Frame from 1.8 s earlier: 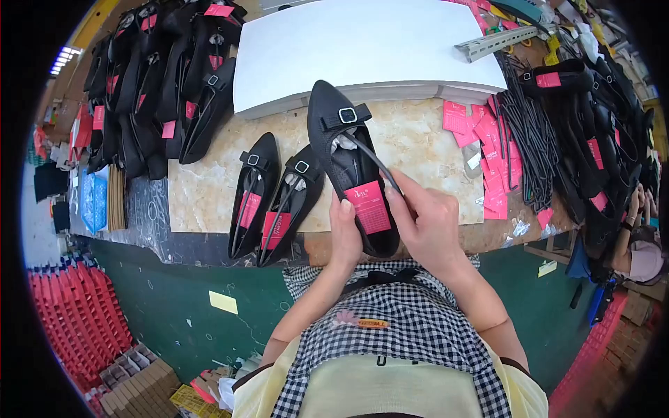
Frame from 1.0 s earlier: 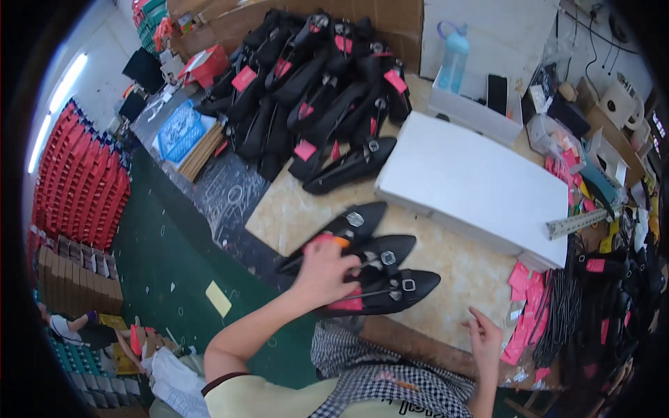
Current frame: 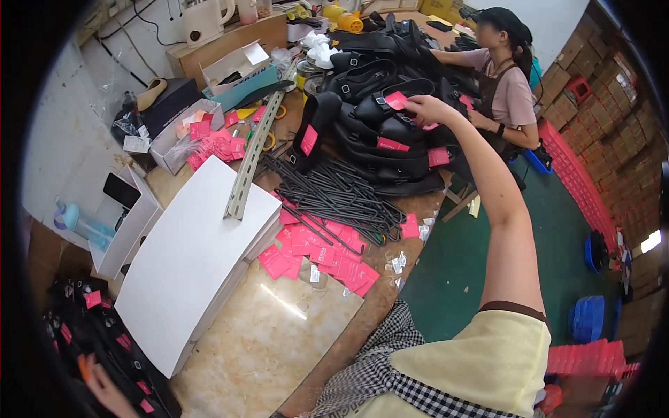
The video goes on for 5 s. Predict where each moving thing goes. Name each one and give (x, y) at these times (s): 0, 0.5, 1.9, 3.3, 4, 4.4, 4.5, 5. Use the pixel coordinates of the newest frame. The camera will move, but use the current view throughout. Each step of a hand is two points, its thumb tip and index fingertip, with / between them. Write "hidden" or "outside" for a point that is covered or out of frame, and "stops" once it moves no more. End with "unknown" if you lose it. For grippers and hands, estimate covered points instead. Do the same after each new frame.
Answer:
black buckled flat shoe with pink tag: hidden hidden outside (248, 384) stops
black buckled flat shoe with pink tag: hidden hidden (296, 326) (286, 341) (286, 341) (285, 328) (294, 324) (296, 325)
white stuffing paper: hidden (187, 259) (187, 259) (183, 272) (305, 285) (286, 319) (290, 311) (281, 320)
left hand: (108, 369)/(102, 360) (237, 385)/(225, 370) outside/(198, 414) (204, 271)/(198, 266) (316, 328)/(303, 314) (366, 339)/(341, 332) (368, 339)/(341, 330) (186, 277)/(171, 267)
right hand: (404, 103)/(401, 99) (332, 343)/(328, 321) (265, 347)/(249, 348) (332, 333)/(312, 315) (317, 314)/(292, 287) (298, 324)/(279, 308) (292, 314)/(276, 293) (313, 311)/(295, 286)

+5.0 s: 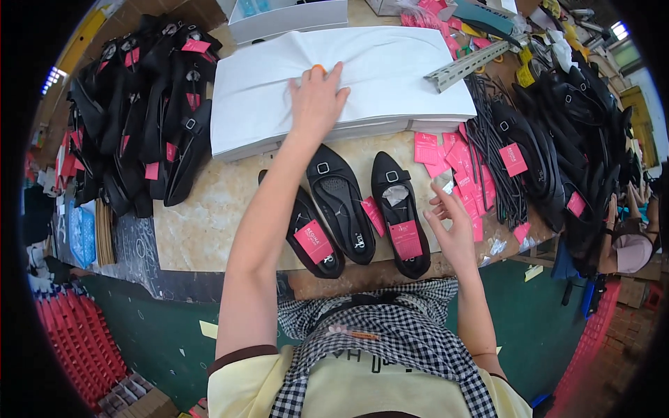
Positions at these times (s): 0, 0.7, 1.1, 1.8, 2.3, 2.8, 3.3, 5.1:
black buckled flat shoe with pink tag: (306, 228) (306, 228) (306, 228) (306, 228) (306, 228) (299, 223) (303, 217) (246, 219)
black buckled flat shoe with pink tag: (341, 205) (341, 205) (336, 192) (342, 190) stops
white stuffing paper: (337, 82) (356, 192) (346, 188) (333, 182) stops
white stuffing paper: hidden (331, 86) (331, 86) (327, 85) (332, 221) (300, 217) (293, 203) (239, 207)
left hand: (344, 87)/(336, 68) (326, 179)/(343, 166) (390, 254)/(364, 226) (345, 97)/(335, 78) (324, 213)/(321, 197) (365, 271)/(340, 244) (345, 261)/(328, 238) (230, 225)/(202, 215)
right hand: (425, 216)/(433, 183) (357, 207)/(355, 169) (340, 190)/(332, 175) (396, 214)/(398, 179) (370, 211)/(370, 171) (302, 213)/(295, 206) (288, 194)/(291, 166) (500, 178)/(505, 173)

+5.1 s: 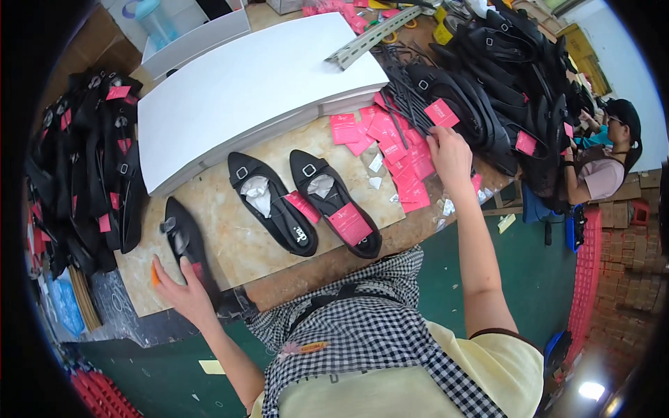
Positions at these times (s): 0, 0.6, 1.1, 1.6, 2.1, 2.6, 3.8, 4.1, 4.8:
black buckled flat shoe with pink tag: (189, 251) (185, 260) (185, 260) (185, 260) (185, 260) (185, 260) (180, 271) (127, 272) hidden
black buckled flat shoe with pink tag: (272, 204) (253, 208) (249, 211) (220, 241) (216, 240) (216, 240) (219, 238) (161, 231) hidden
black buckled flat shoe with pink tag: (334, 204) (334, 204) (334, 204) (334, 204) (299, 216) (250, 218) (256, 266) (191, 270) hidden
white stuffing paper: (321, 186) (321, 186) (321, 186) (321, 186) (289, 189) (232, 196) hidden hidden hidden
white stuffing paper: (256, 193) (241, 193) (233, 202) (211, 228) (212, 227) (212, 227) (209, 231) (149, 232) hidden
black plastic shoe support stick: hidden hidden (254, 201) (230, 226) (211, 247) (211, 247) (214, 240) hidden hidden
black plastic shoe support stick: hidden hidden hidden hidden (416, 151) (377, 175) (256, 271) hidden hidden
left hand: (179, 261)/(152, 259) (230, 226)/(272, 216) (228, 243)/(256, 212) (208, 252)/(183, 238) (276, 220)/(311, 225) (226, 235)/(273, 222) (241, 272)/(218, 256) (174, 278)/(162, 268) (128, 74)/(130, 55)
right hand: (430, 137)/(434, 130) (338, 207)/(331, 183) (272, 224)/(264, 207) (409, 145)/(405, 140) (433, 163)/(423, 160) (372, 185)/(368, 177) (331, 210)/(318, 196) (339, 204)/(328, 195) (432, 165)/(434, 152)

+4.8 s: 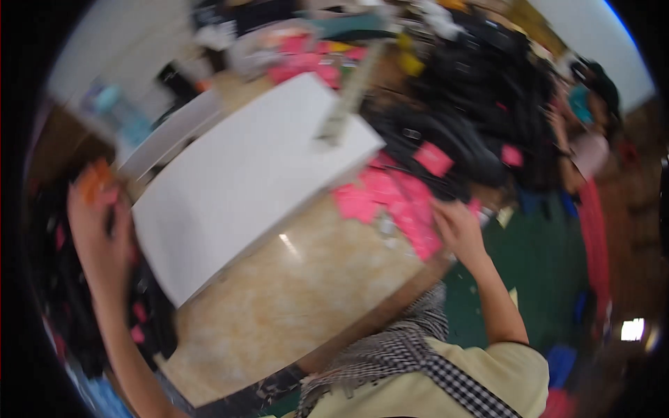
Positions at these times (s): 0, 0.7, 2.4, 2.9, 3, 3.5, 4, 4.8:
black buckled flat shoe with pink tag: hidden (358, 239) (273, 333) stops
black buckled flat shoe with pink tag: hidden (371, 191) (339, 267) (342, 277) (345, 276) (345, 276) (363, 271) (363, 271)
white stuffing paper: (251, 183) (251, 183) (347, 316) (426, 217) (395, 227) (338, 261) (353, 257) (353, 257)
white stuffing paper: hidden hidden (251, 188) (251, 188) (251, 188) (251, 188) (234, 193) (315, 254)
left hand: (119, 203)/(113, 182) (360, 265)/(356, 247) (329, 297)/(320, 277) (368, 304)/(358, 286) (390, 320)/(373, 295) (405, 316)/(388, 295) (242, 190)/(222, 174) (312, 305)/(303, 288)
right hand: (439, 218)/(438, 205) (414, 237)/(400, 223) (364, 331)/(343, 304) (432, 206)/(416, 189) (398, 228)/(385, 219) (340, 262)/(328, 238) (385, 240)/(378, 208) (321, 286)/(296, 258)

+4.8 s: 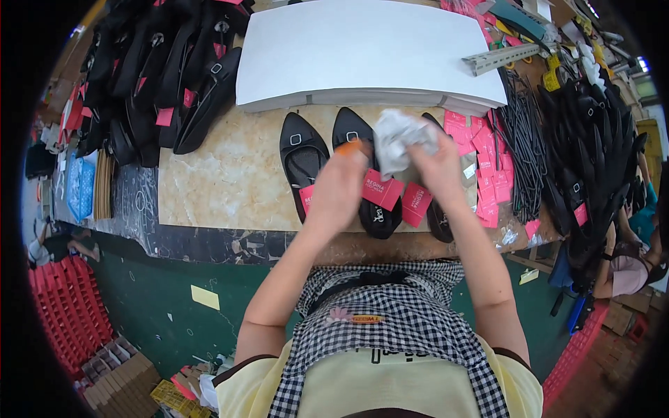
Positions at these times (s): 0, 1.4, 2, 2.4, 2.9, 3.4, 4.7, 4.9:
black buckled flat shoe with pink tag: (306, 169) (306, 169) (313, 171) (304, 168) (315, 173) (299, 178) (328, 149) (332, 156)
white stuffing paper: (402, 139) hidden hidden (360, 146) stops
white stuffing paper: (366, 52) (437, 166) (364, 131) (333, 144) (304, 157) (286, 155) (324, 124) (324, 124)
left hand: (371, 177)/(371, 159) (417, 249)/(417, 239) (324, 213)/(321, 185) (375, 240)/(353, 204) (372, 238)/(352, 201) (289, 185)/(301, 170) (291, 174)/(332, 163) (296, 186)/(339, 167)
right hand: (395, 163)/(393, 121) (445, 167)/(421, 164) (370, 130)/(361, 114) (308, 168)/(304, 160) (306, 152)/(314, 129) (492, 161)/(498, 152) (381, 187)/(370, 182) (374, 174)/(370, 161)

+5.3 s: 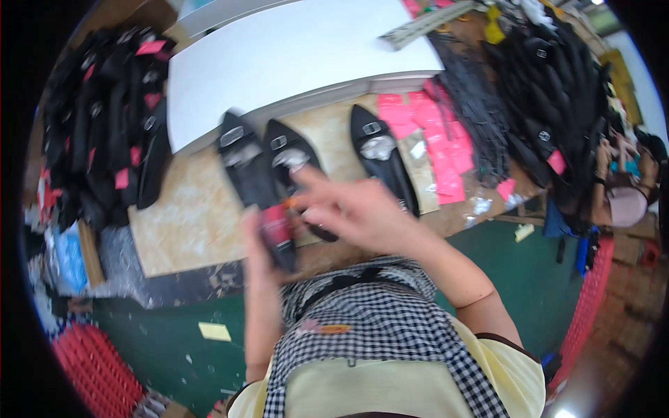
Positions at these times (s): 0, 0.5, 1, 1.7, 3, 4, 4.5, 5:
black buckled flat shoe with pink tag: (257, 191) (210, 213) (210, 213) (210, 213) (210, 213) hidden hidden hidden
black buckled flat shoe with pink tag: (300, 176) (291, 189) (277, 169) (249, 191) (249, 191) hidden hidden hidden
black buckled flat shoe with pink tag: (383, 162) (383, 162) (383, 162) (383, 162) (279, 171) hidden hidden hidden
white stuffing paper: (377, 147) (377, 147) (377, 147) (377, 147) (269, 143) hidden hidden hidden
white stuffing paper: (291, 160) (280, 164) (264, 150) hidden hidden hidden hidden hidden
white stuffing paper: (243, 156) (201, 190) (201, 190) (201, 190) (201, 190) hidden hidden hidden
black plastic shoe support stick: (242, 185) (203, 217) (203, 217) (203, 217) (203, 217) hidden hidden hidden
black plastic shoe support stick: hidden hidden (296, 167) hidden (240, 201) hidden hidden hidden
left hand: (236, 212)/(273, 202) (276, 198)/(282, 181) (266, 188)/(288, 177) (297, 190)/(275, 162) (291, 194)/(292, 169) unknown
right hand: (335, 194)/(329, 172) (470, 137)/(476, 134) (330, 204)/(323, 188) (469, 144)/(477, 140) (310, 182)/(307, 161) (390, 192)/(384, 179) (478, 186)/(479, 175) (567, 184)/(581, 173)

